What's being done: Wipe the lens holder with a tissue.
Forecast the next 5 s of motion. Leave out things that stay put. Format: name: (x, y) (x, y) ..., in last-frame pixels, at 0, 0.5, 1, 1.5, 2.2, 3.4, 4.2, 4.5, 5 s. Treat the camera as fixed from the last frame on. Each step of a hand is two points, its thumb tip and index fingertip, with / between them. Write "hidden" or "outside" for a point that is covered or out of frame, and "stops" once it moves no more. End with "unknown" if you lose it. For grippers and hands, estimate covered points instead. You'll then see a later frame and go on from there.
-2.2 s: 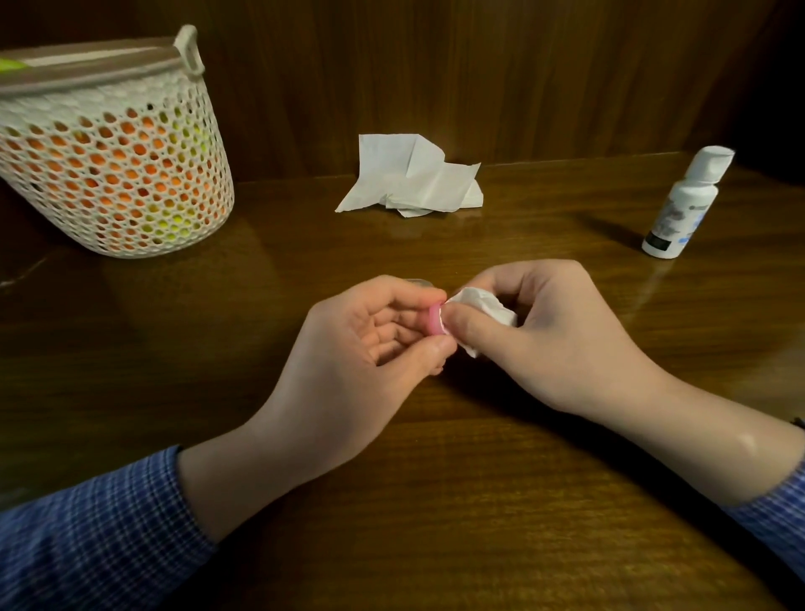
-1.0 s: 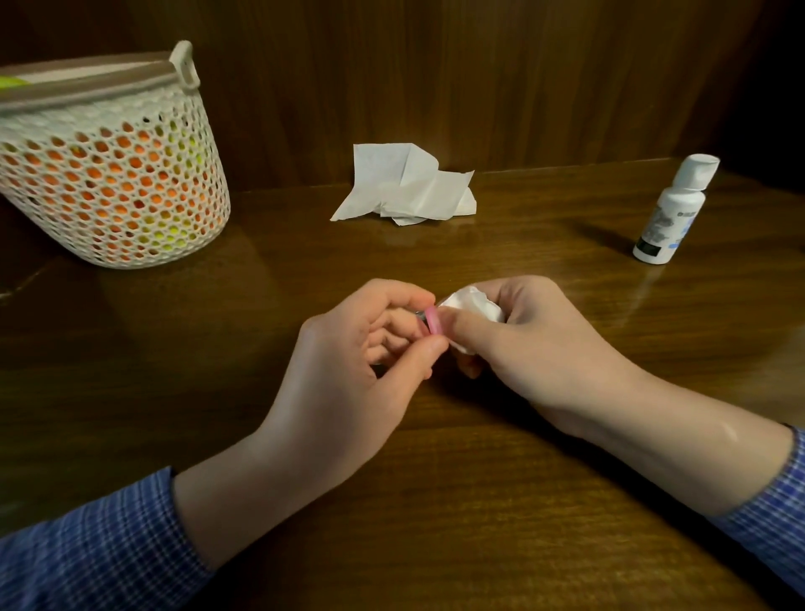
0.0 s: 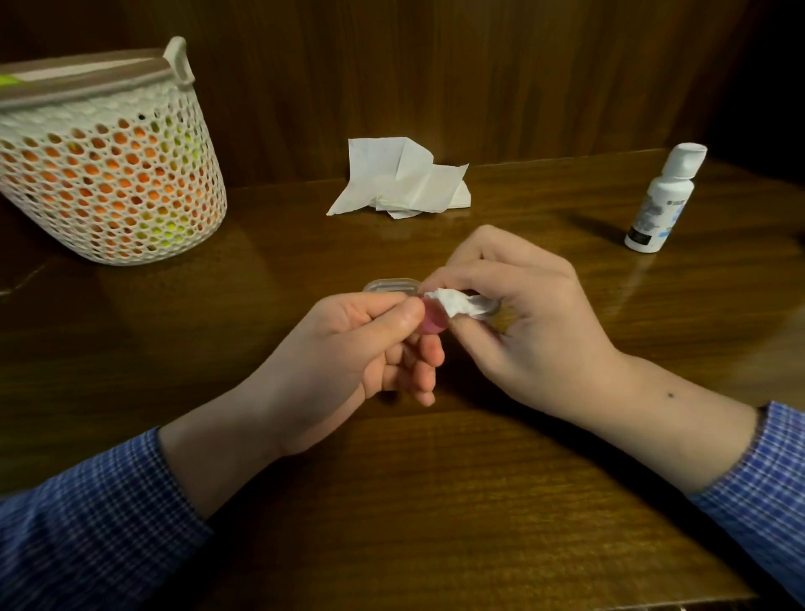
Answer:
pink lens holder cap: (431, 316) (427, 310) (437, 316) (441, 313) (426, 313) (429, 321) (345, 318) (308, 330) (329, 302)
small crumpled white tissue: (460, 304) (470, 294) (473, 302) (477, 293) (466, 303) (470, 309) (474, 315) (478, 310) (496, 289)
left hand: (418, 310)/(452, 328) (436, 334)/(434, 287) (422, 317)/(460, 331) (431, 317)/(438, 305) (432, 332)/(450, 314) (430, 343)/(449, 321) (356, 340)/(359, 300) (320, 346)/(323, 306) (341, 302)/(337, 285)
right hand: (435, 297)/(424, 290) (430, 295)/(432, 322) (440, 294)/(433, 286) (437, 296)/(433, 312) (428, 300)/(433, 296) (432, 323)/(439, 313) (439, 313)/(446, 305) (444, 306)/(450, 304) (465, 290)/(467, 285)

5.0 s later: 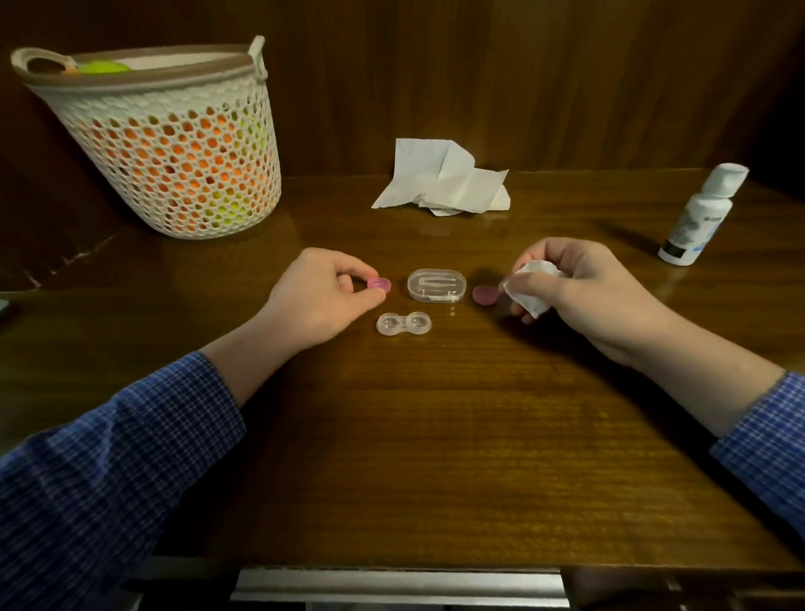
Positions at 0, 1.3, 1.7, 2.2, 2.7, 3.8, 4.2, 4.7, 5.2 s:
pink lens holder cap: (484, 295) (455, 297) (442, 291) (443, 288) (455, 314) (457, 294) (455, 298) (455, 296) (456, 302)
small crumpled white tissue: (535, 285) (515, 299) (511, 284) (504, 274) (488, 297) (498, 288) (493, 302) (498, 293) (496, 302)
left hand: (388, 286)/(384, 271) (453, 292)/(476, 305) (436, 284)/(463, 294) (435, 288)/(460, 290) (447, 306)/(466, 311) (454, 319)/(464, 286) (454, 309)/(469, 321) (457, 319)/(459, 283) (453, 315)/(469, 316)
right hand: (505, 283)/(508, 280) (446, 314)/(446, 283) (510, 279)/(472, 251) (478, 268)/(475, 264) (457, 298)/(458, 261) (453, 289)/(474, 253) (462, 291)/(456, 269) (453, 289)/(449, 290) (458, 301)/(459, 259)

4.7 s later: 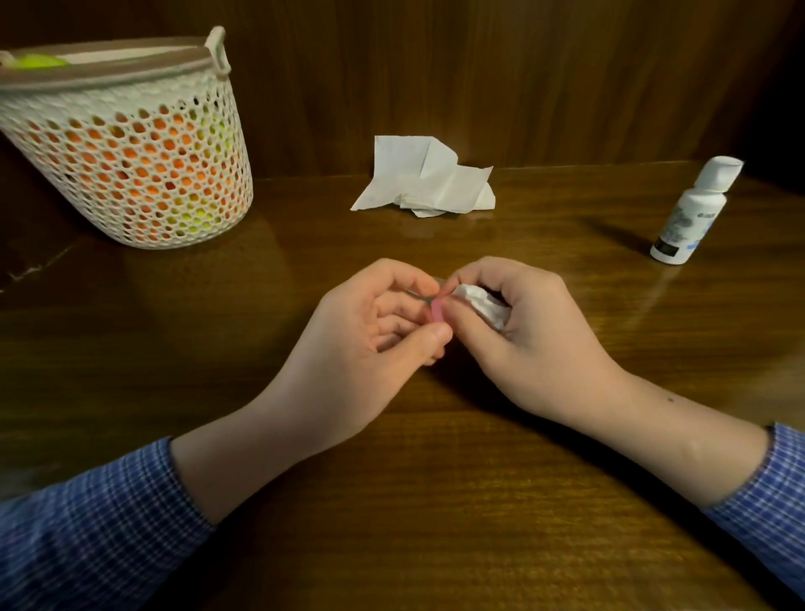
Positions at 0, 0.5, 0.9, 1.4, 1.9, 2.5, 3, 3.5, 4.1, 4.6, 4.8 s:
pink lens holder cap: (436, 310) (438, 317) (439, 331) (438, 310) (438, 315) (448, 313) (436, 317) (451, 332) (443, 316) (450, 332) (435, 318)
small crumpled white tissue: (483, 305) (482, 315) (483, 315) (481, 310) (482, 316) (491, 304) (480, 313) (485, 325) (481, 312) (478, 324) (478, 307)
left hand: (439, 334)/(441, 295) (435, 331)/(453, 331) (431, 318)/(453, 345) (440, 332)/(448, 291) (435, 331)/(455, 331) (450, 346)/(447, 285) (439, 339)/(445, 310) (436, 333)/(469, 346) (439, 345)/(455, 312) (445, 324)/(469, 345) (438, 347)/(448, 318)
right hand: (434, 302)/(430, 304) (440, 315)/(440, 269) (445, 310)/(436, 307) (438, 304)/(435, 313) (443, 312)/(443, 287) (447, 300)/(444, 312) (437, 313)/(442, 295) (451, 312)/(450, 277) (442, 319)/(458, 287) (451, 309)/(448, 273) (438, 314)/(453, 278)

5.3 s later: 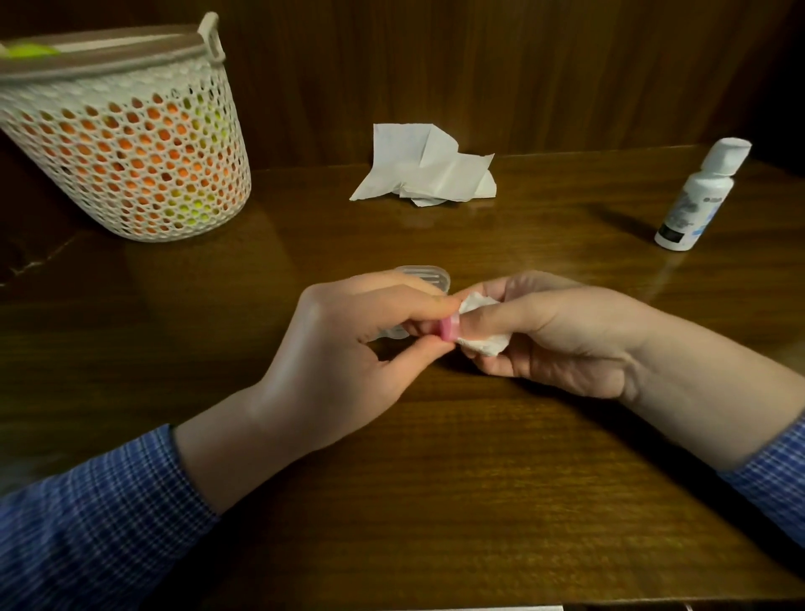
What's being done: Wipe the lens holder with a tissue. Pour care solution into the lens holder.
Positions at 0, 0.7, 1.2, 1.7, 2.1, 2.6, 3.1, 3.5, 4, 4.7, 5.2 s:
pink lens holder cap: (449, 328) (449, 311) (479, 282) stops
small crumpled white tissue: (483, 324) (486, 313) (498, 261) (502, 243) (402, 220) stops
clear two-well lens holder: (390, 331) (390, 331) (390, 331) (390, 331) (384, 328) (463, 360) (469, 348) stops
white care solution bottle: (699, 198) (699, 198) (699, 198) (699, 198) (699, 198) (699, 198) (703, 192) (600, 214) (513, 298) (529, 322) (528, 319)
left hand: (450, 340)/(453, 302) (459, 332)/(454, 272) (393, 302)/(398, 275) (384, 306)/(393, 277) (408, 336)/(405, 267) (471, 365)/(488, 302) (471, 353)/(487, 298) (467, 304)/(470, 266) (469, 228)/(495, 198) (485, 246)/(509, 231) (466, 235)/(489, 275)
right hand: (449, 336)/(425, 324) (445, 326)/(442, 313) (461, 279)/(482, 270) (476, 243)/(487, 235) (403, 204)/(410, 196) (621, 247)/(617, 244) (665, 198)/(733, 168) (554, 216)/(571, 197) (487, 229)/(456, 264) (494, 242)/(475, 315) (502, 229)/(467, 310)

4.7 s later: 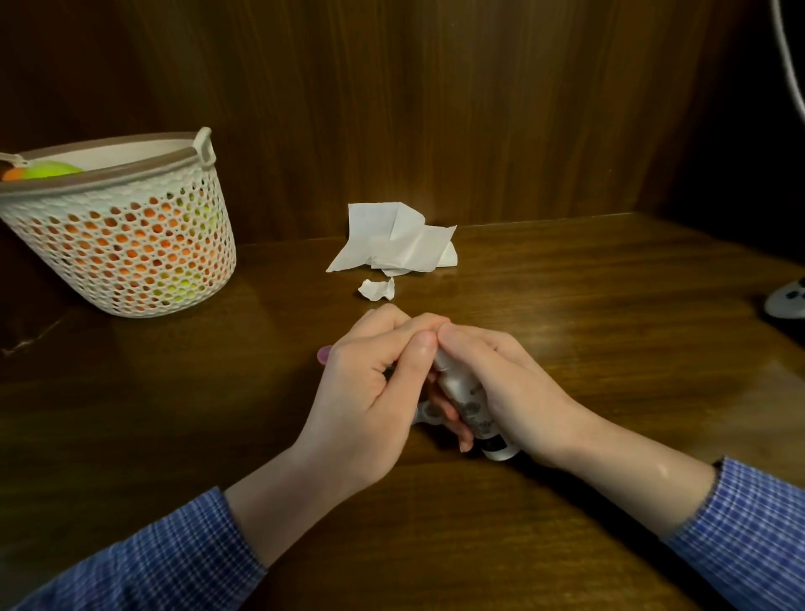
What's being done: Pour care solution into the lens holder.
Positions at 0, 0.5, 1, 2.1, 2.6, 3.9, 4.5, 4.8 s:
white care solution bottle: (468, 392) (466, 390) (475, 341) (505, 335) (483, 337) (467, 345) stops
left hand: (425, 330)/(450, 311) (410, 319)/(434, 350) (392, 309)/(418, 313) (411, 428)/(421, 357) (416, 425)/(424, 369) stops
right hand: (434, 325)/(424, 386) (438, 315)/(413, 384) (466, 324)/(426, 332) (490, 283)/(494, 328) (468, 287)/(473, 328) (431, 322)/(441, 344) stops

